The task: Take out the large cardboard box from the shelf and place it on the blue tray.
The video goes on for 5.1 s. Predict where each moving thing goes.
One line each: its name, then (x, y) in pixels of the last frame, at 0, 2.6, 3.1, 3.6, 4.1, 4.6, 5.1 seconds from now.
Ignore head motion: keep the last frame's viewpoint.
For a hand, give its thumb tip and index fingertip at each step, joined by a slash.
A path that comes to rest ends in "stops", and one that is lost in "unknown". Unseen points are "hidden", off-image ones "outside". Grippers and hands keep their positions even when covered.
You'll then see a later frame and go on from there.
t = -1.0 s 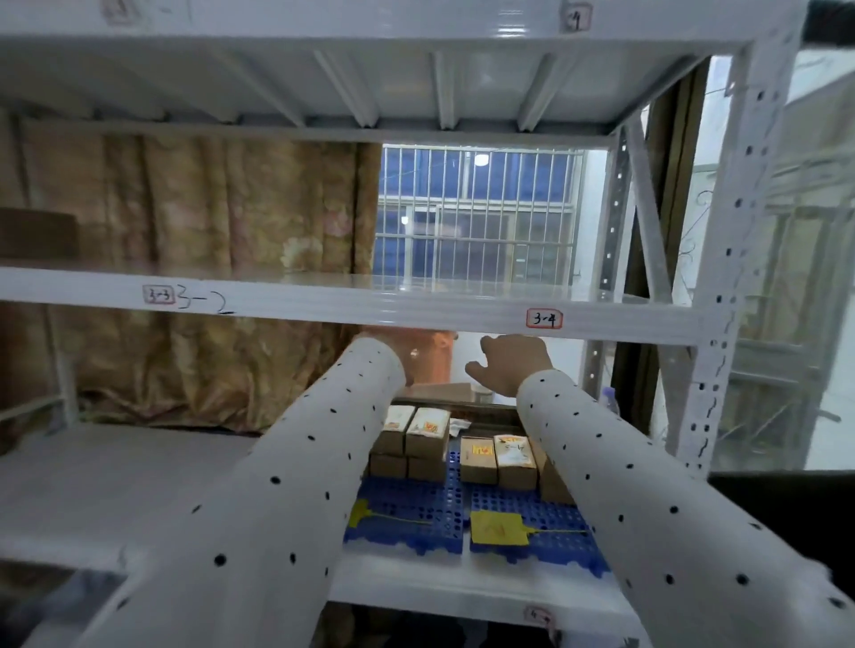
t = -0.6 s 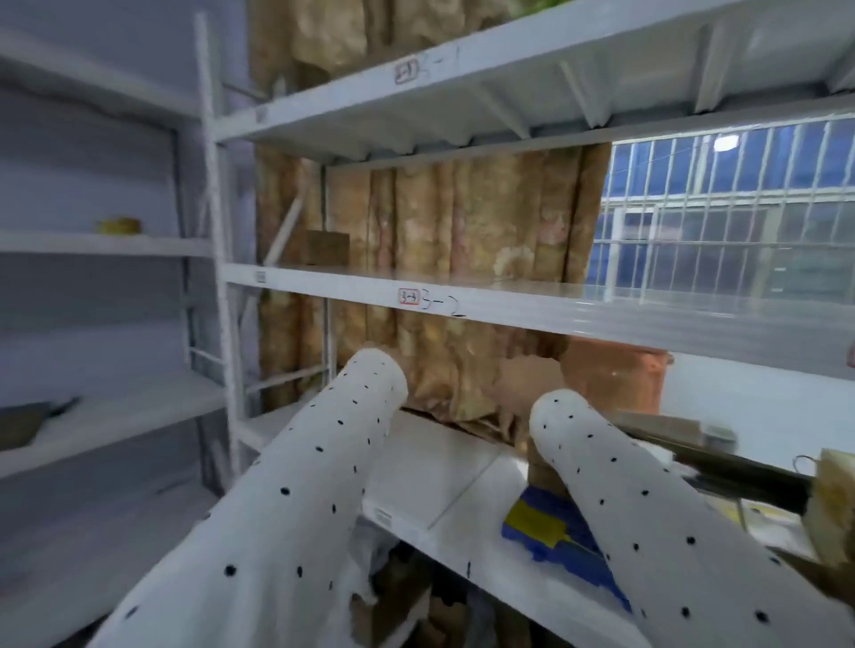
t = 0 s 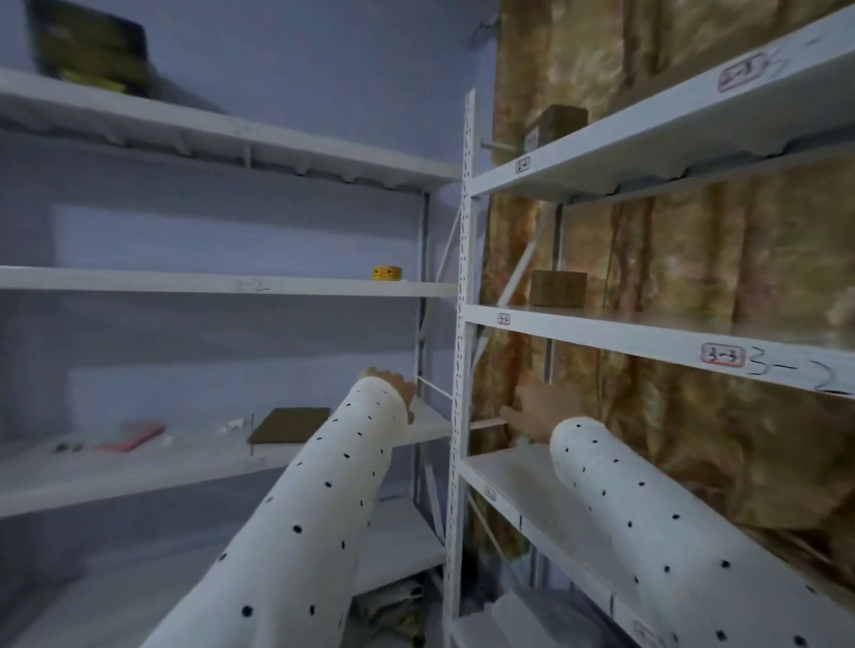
brown cardboard box marked 2-2: (558, 289) (558, 289) (556, 280) (553, 270) (552, 272) (553, 265) (536, 258)

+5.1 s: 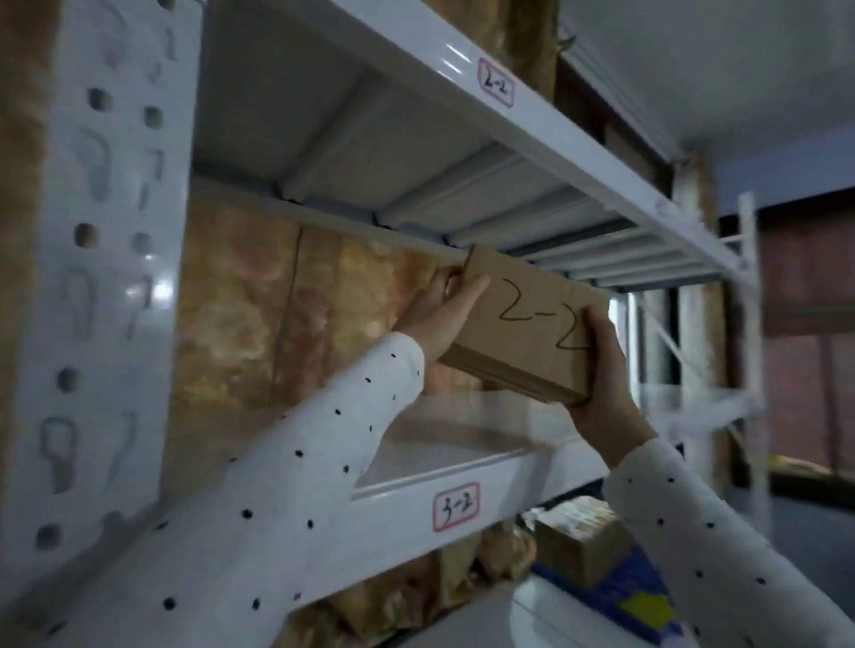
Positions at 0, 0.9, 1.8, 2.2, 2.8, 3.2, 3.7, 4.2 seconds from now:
brown cardboard box marked 2-2: (526, 325) outside outside outside outside (850, 532) (758, 501) (688, 486)
left hand: (487, 266)/(477, 264) outside outside outside outside (800, 514)/(809, 516) (723, 488)/(731, 490) (673, 480)/(675, 488)
right hand: (585, 307)/(546, 312) outside outside outside outside outside (780, 488)/(763, 501) (705, 482)/(691, 481)

